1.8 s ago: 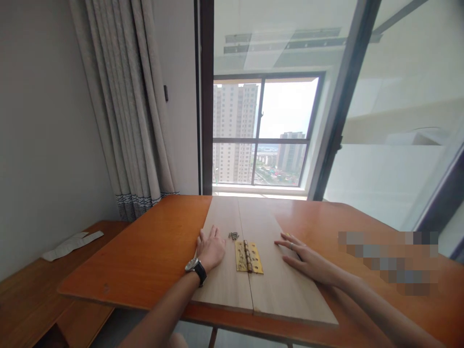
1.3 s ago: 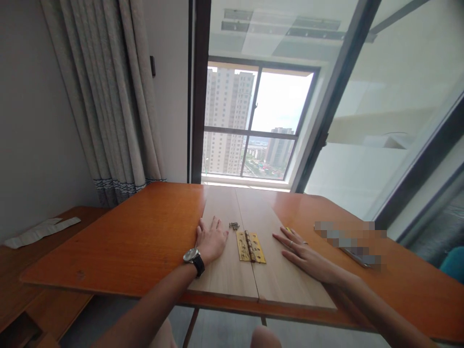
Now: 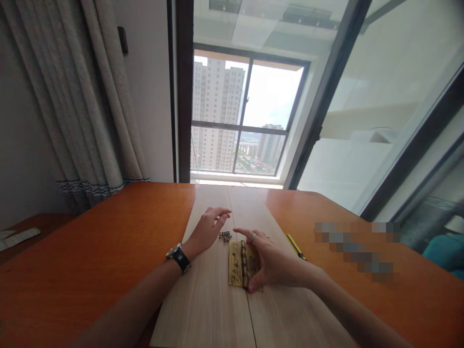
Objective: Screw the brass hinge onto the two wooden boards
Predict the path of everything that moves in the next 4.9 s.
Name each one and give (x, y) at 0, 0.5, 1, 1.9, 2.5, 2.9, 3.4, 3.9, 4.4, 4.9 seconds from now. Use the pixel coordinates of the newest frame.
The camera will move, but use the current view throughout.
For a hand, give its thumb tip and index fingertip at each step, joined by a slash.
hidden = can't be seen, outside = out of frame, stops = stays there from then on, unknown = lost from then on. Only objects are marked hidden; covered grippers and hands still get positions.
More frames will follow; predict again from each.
brass hinge: (244, 264) (241, 235) (236, 224) (245, 215) (244, 215) (240, 219) (238, 218) (237, 221) (241, 227) (241, 227)
left hand: (226, 216)/(233, 216) (234, 218)/(234, 209) (236, 219)/(232, 217) (239, 228)/(250, 216) (239, 232)/(245, 212) (238, 234)/(238, 212) (236, 231)/(235, 212) (232, 222)/(238, 216) (241, 225)/(245, 218) (243, 228)/(242, 225)
right hand: (249, 296)/(234, 233) (242, 227)/(238, 205) (243, 217)/(244, 220) (237, 228)/(244, 223) (241, 225)/(247, 213) (242, 223)/(243, 202) (242, 221)/(240, 206) (247, 215)/(241, 204) (249, 216)/(244, 211) (243, 218)/(236, 214)

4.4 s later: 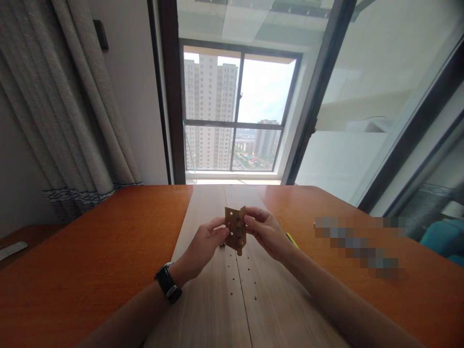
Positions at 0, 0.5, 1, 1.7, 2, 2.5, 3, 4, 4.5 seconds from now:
brass hinge: (236, 230) (236, 230) (229, 223) (244, 224) (246, 225) (239, 218) (227, 220) (242, 227) (233, 216)
left hand: (235, 228)/(240, 219) (238, 232)/(237, 228) (233, 226)/(231, 222) (242, 242)/(235, 216) (242, 249)/(240, 218) (240, 236)/(234, 215) (233, 225)/(226, 215) (238, 244)/(237, 218) (224, 217)/(225, 222)
right hand: (243, 218)/(238, 213) (238, 221)/(230, 216) (233, 231)/(226, 215) (244, 232)/(235, 215) (242, 231)/(233, 211) (241, 224)/(236, 217) (231, 225)/(228, 224) (234, 232)/(237, 224) (236, 226)/(232, 216)

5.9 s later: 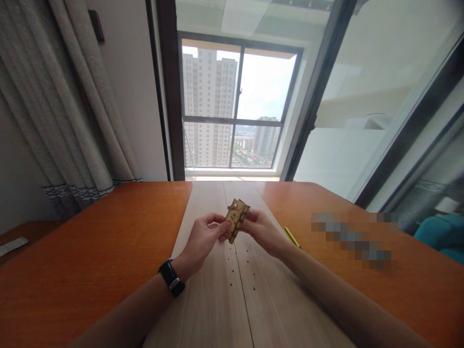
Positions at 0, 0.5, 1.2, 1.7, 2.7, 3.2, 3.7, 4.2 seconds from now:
left hand: (235, 222)/(230, 225) (228, 220)/(224, 220) (230, 221)/(230, 210) (239, 224)/(244, 223) (238, 228)/(232, 214) (236, 232)/(229, 215) (232, 225)/(220, 210) (230, 220)/(227, 213)
right hand: (236, 220)/(228, 214) (232, 227)/(225, 211) (234, 225)/(229, 209) (233, 215)/(234, 217) (230, 218)/(224, 212) (231, 219)/(228, 213) (233, 217)/(239, 218) (233, 218)/(240, 217)

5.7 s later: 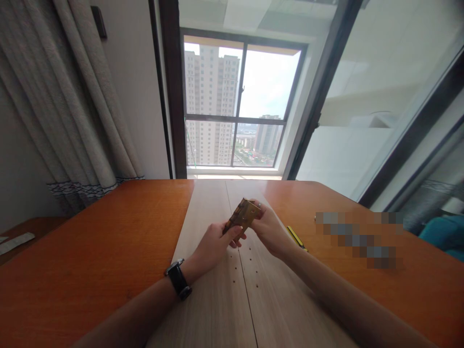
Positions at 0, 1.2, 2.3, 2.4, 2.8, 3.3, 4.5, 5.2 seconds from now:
brass hinge: (243, 216) (237, 215) (238, 215) (237, 215) (233, 215) (233, 212) (237, 221) (240, 227)
left hand: (244, 225)/(245, 235) (235, 216)/(230, 222) (243, 236)/(236, 225) (244, 236)/(237, 223) (241, 234)/(237, 223) (236, 229)/(238, 219) (236, 222)/(231, 205) (241, 228)/(238, 212)
right hand: (236, 217)/(243, 217) (242, 212)/(241, 205) (237, 220)/(236, 209) (238, 218)/(235, 208) (237, 219)/(232, 209) (238, 217)/(237, 205) (244, 213)/(236, 204) (242, 218)/(235, 199)

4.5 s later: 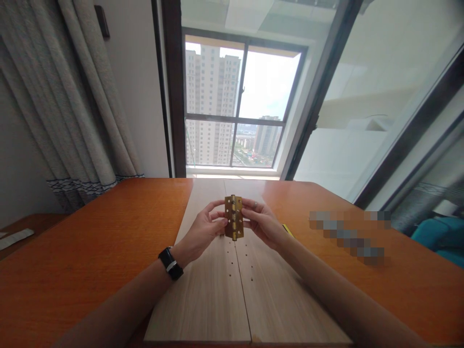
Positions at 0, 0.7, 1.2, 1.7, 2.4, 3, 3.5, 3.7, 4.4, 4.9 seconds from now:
brass hinge: (234, 217) (236, 223) (236, 237) (243, 258) (242, 263) (241, 264) (240, 264) (241, 265) stops
left hand: (233, 218)/(229, 203) (237, 224)/(235, 209) (234, 224)/(228, 208) (239, 239)/(240, 222) (232, 243)/(238, 220) (238, 299)/(246, 237) (235, 297)/(245, 239) (234, 293)/(245, 240) (230, 291)/(246, 246) (231, 294)/(246, 246)
right hand: (241, 210)/(234, 202) (239, 215)/(232, 197) (235, 220)/(234, 216) (238, 237)/(235, 232) (242, 244)/(240, 241) (259, 290)/(243, 224) (255, 296)/(239, 232) (256, 294)/(240, 232) (261, 293)/(243, 240) (262, 298)/(242, 247)

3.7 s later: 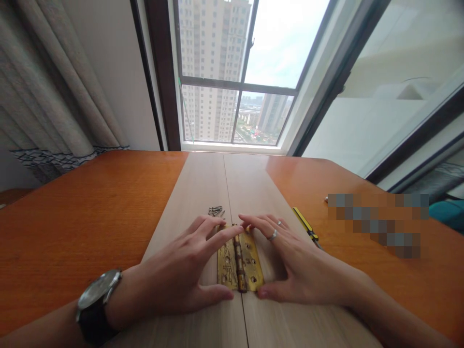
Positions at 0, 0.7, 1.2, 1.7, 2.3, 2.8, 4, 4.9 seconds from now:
brass hinge: (239, 261) (240, 260) (242, 262) (242, 270) (239, 258) stops
left hand: (228, 296)/(246, 230) (223, 294)/(247, 238) (224, 298)/(248, 238) (226, 315)/(236, 232) (221, 286)/(235, 222) (223, 287)/(236, 224) (223, 282)/(237, 228) (220, 284)/(241, 230)
right hand: (257, 297)/(239, 218) (263, 295)/(243, 228) (265, 302)/(242, 236) (266, 318)/(241, 255) (258, 298)/(239, 241) stops

